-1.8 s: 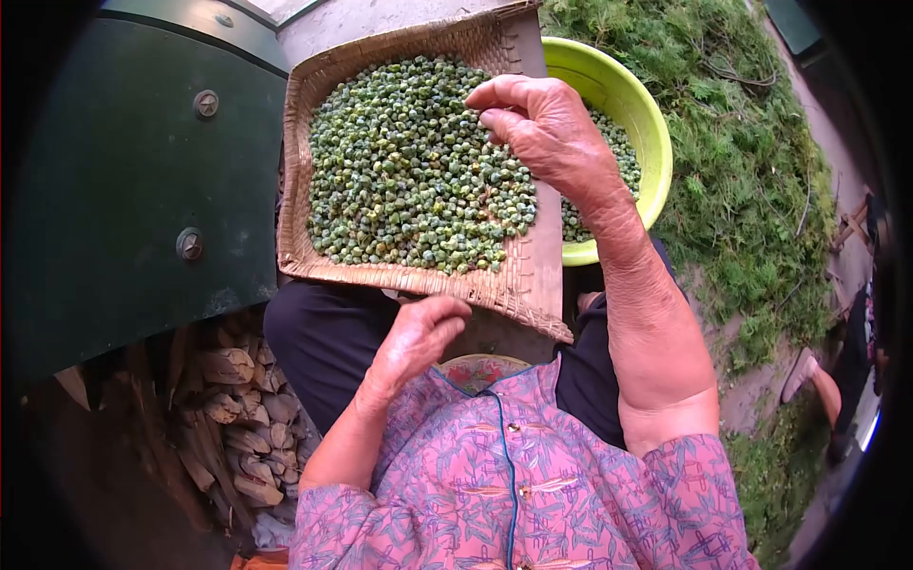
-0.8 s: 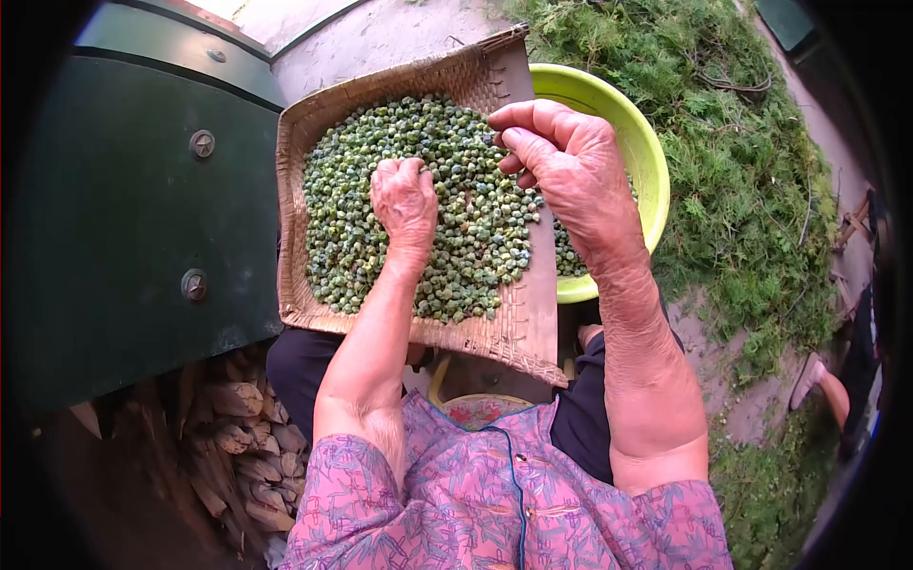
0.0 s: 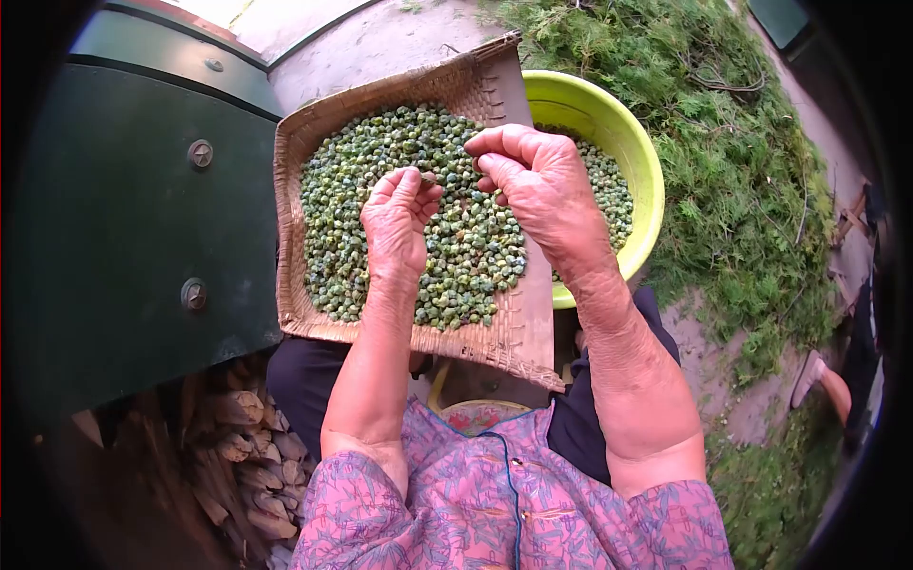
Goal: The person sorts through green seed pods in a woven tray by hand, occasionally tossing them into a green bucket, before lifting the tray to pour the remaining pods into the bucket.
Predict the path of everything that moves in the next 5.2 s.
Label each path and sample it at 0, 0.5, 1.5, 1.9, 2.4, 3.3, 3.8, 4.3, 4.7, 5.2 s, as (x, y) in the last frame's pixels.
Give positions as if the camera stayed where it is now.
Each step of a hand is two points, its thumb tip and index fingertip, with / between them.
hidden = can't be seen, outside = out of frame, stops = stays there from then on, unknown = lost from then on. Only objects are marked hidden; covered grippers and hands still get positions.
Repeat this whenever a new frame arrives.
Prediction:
green seed pod: hidden hidden (458, 191) (429, 238) hidden hidden hidden hidden hidden hidden
left hand: (408, 170)/(412, 170) (477, 383)/(480, 375) (461, 195)/(461, 196) (421, 234)/(428, 231) (452, 402)/(452, 395) (439, 183)/(438, 163) (493, 210)/(484, 177) (473, 261)/(478, 244) (422, 146)/(412, 132) (428, 117)/(411, 118)
right hand: (484, 160)/(470, 151) (491, 152)/(477, 143) (500, 155)/(485, 145) (443, 248)/(437, 235) (467, 198)/(449, 181) (512, 131)/(498, 122) (526, 115)/(513, 108) (525, 117)/(511, 110) (525, 115)/(510, 109) (514, 126)/(499, 120)

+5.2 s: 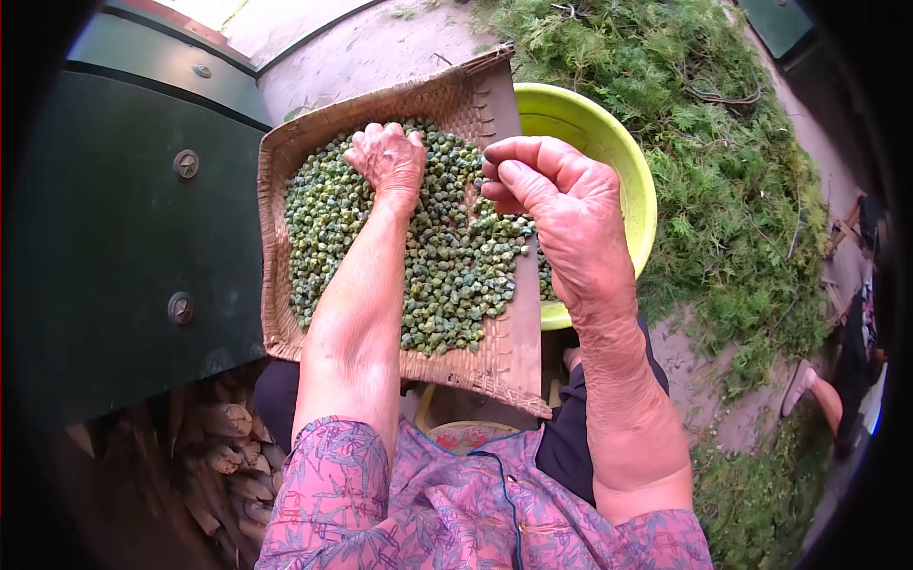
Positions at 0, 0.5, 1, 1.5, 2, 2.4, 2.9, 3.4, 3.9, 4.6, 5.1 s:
left hand: (415, 135)/(397, 135) (389, 157)/(391, 162) (474, 206)/(442, 166) (439, 182)/(419, 158) (492, 253)/(484, 215) (407, 152)/(398, 149) (409, 146)/(405, 143) (413, 213)/(414, 205) (411, 326)/(415, 324) (440, 332)/(440, 322) (439, 208)/(434, 205)
right hand: (504, 162)/(488, 154) (489, 167)/(475, 159) (496, 154)/(480, 149) (501, 157)/(485, 149) (493, 159)/(477, 149) (496, 161)/(480, 152) (495, 164)/(480, 156) (439, 219)/(433, 198) (441, 272)/(423, 260) (485, 187)/(472, 177) (490, 179)/(477, 168)

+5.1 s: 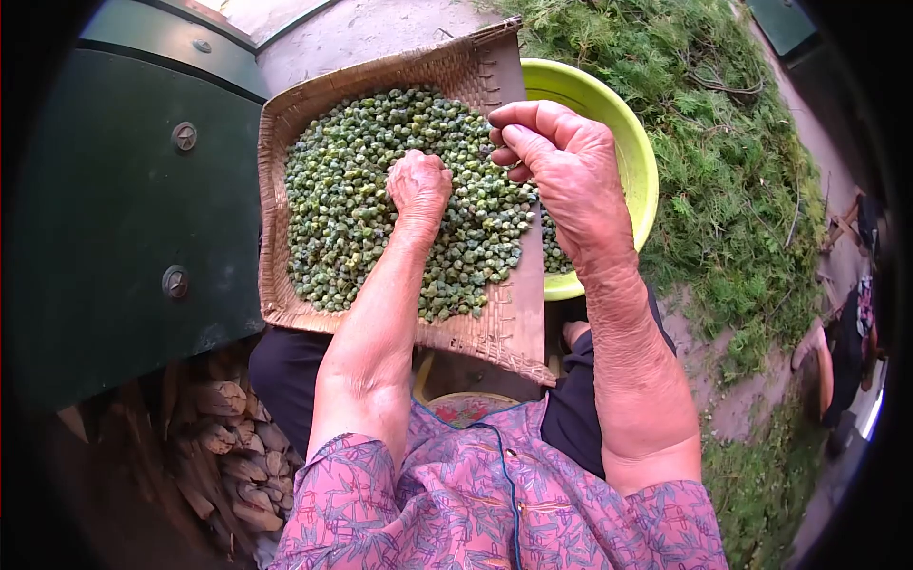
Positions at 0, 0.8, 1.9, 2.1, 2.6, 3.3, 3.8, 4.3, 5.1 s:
left hand: (443, 173)/(438, 170) (446, 191)/(445, 188) (456, 397)/(453, 393) (471, 401)/(473, 390) (502, 306)/(500, 291) (506, 297)/(498, 300) (468, 417)/(463, 409) (466, 228)/(465, 202) (472, 185)/(469, 176)
right hand: (505, 129)/(491, 119) (468, 177)/(456, 160) (461, 172)/(453, 157) (465, 167)/(457, 155) (491, 148)/(479, 137) (493, 142)/(480, 134) (487, 145)/(475, 135) (506, 129)/(493, 121) (512, 122)/(498, 113)

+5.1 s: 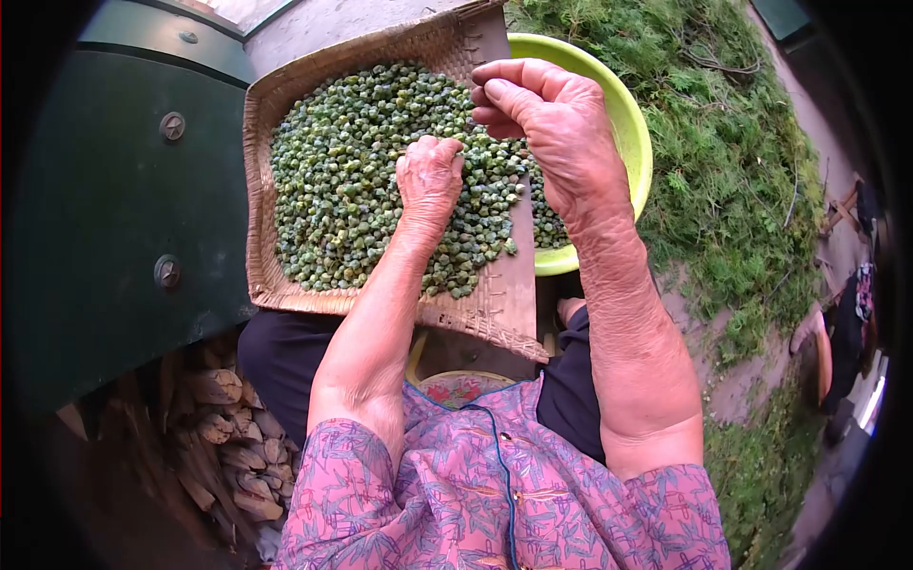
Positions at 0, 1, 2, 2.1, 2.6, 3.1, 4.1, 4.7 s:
green seed pod: (461, 148) (408, 218) hidden hidden hidden hidden hidden hidden
green seed pod: hidden hidden hidden hidden (433, 175) (397, 191) hidden hidden
left hand: (459, 158)/(455, 149) (403, 242)/(411, 246) (440, 179)/(438, 172) (441, 178)/(438, 174) (433, 182)/(430, 180) (394, 194)/(405, 197) (443, 357)/(426, 359) (390, 234)/(386, 227)
right hand: (490, 83)/(476, 75) (422, 211)/(407, 208) (465, 114)/(452, 102) (466, 113)/(453, 103) (468, 113)/(454, 102) (423, 200)/(424, 178) (409, 202)/(397, 186) (401, 229)/(392, 213)

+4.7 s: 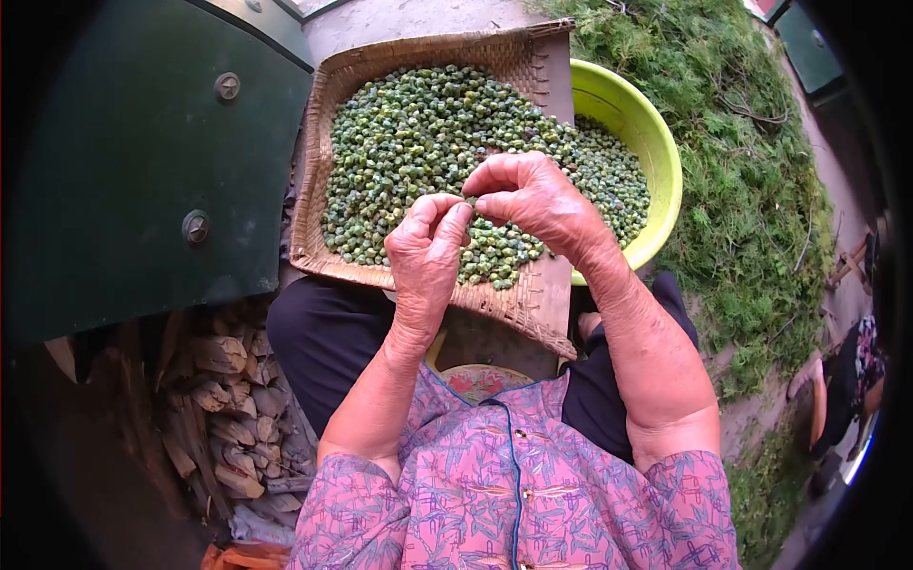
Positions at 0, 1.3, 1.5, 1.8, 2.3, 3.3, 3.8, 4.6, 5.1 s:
green seed pod: hidden hidden hidden hidden hidden hidden (489, 130) (482, 153) hidden
left hand: (465, 209)/(460, 203) (471, 256)/(473, 264) (488, 334)/(485, 334) (480, 355)/(481, 349) (466, 214)/(472, 209) (399, 99)/(407, 96) (479, 138)/(474, 115) (482, 158)/(483, 143) (406, 91)/(415, 81)
right hand: (479, 205)/(469, 190) (475, 189)/(459, 179) (495, 189)/(467, 175) (513, 169)/(493, 155) (544, 133)/(530, 124) (532, 165)/(523, 161) (504, 123)/(502, 121) (484, 162)/(481, 158) (443, 297)/(434, 294)

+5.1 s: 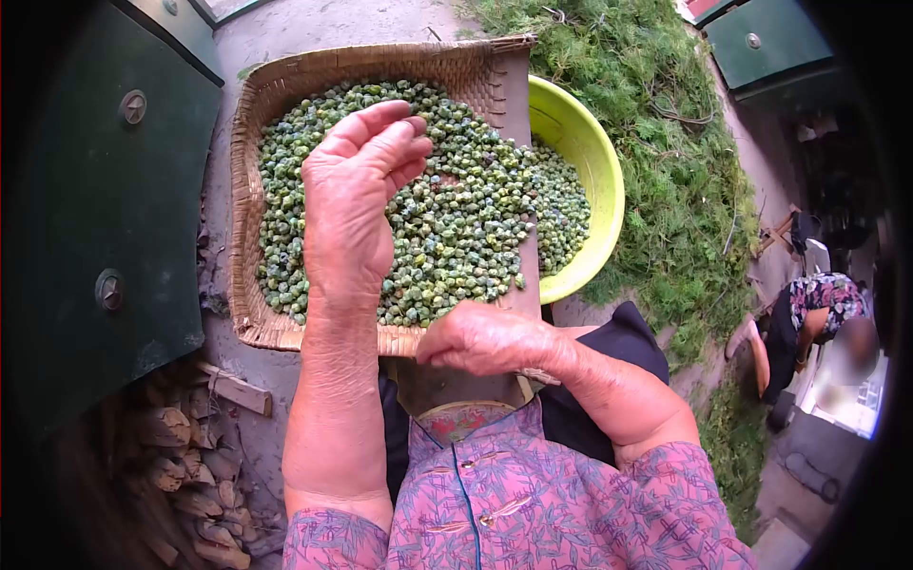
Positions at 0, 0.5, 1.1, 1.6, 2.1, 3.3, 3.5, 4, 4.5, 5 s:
green seed pod: hidden hidden (462, 142) (481, 174) hidden hidden hidden hidden hidden hidden
green seed pod: hidden hidden hidden hidden hidden hidden hidden (480, 135) (475, 164) (499, 185)
left hand: (402, 127)/(406, 111) (295, 130)/(301, 124) (347, 123)/(350, 111) (471, 171)/(479, 174) (461, 194)/(479, 181) (376, 124)/(382, 114) (379, 126)/(386, 114) (394, 138)/(390, 127) (472, 163)/(467, 158) (498, 189)/(498, 185)
right hand: (441, 362)/(427, 358) (475, 157)/(472, 153) (461, 147)/(462, 152) (483, 182)/(479, 190) (664, 211)/(667, 213) (494, 148)/(493, 148) (495, 146)/(493, 148) (484, 143)/(485, 137) (486, 174)/(481, 163) (532, 167)/(525, 166)

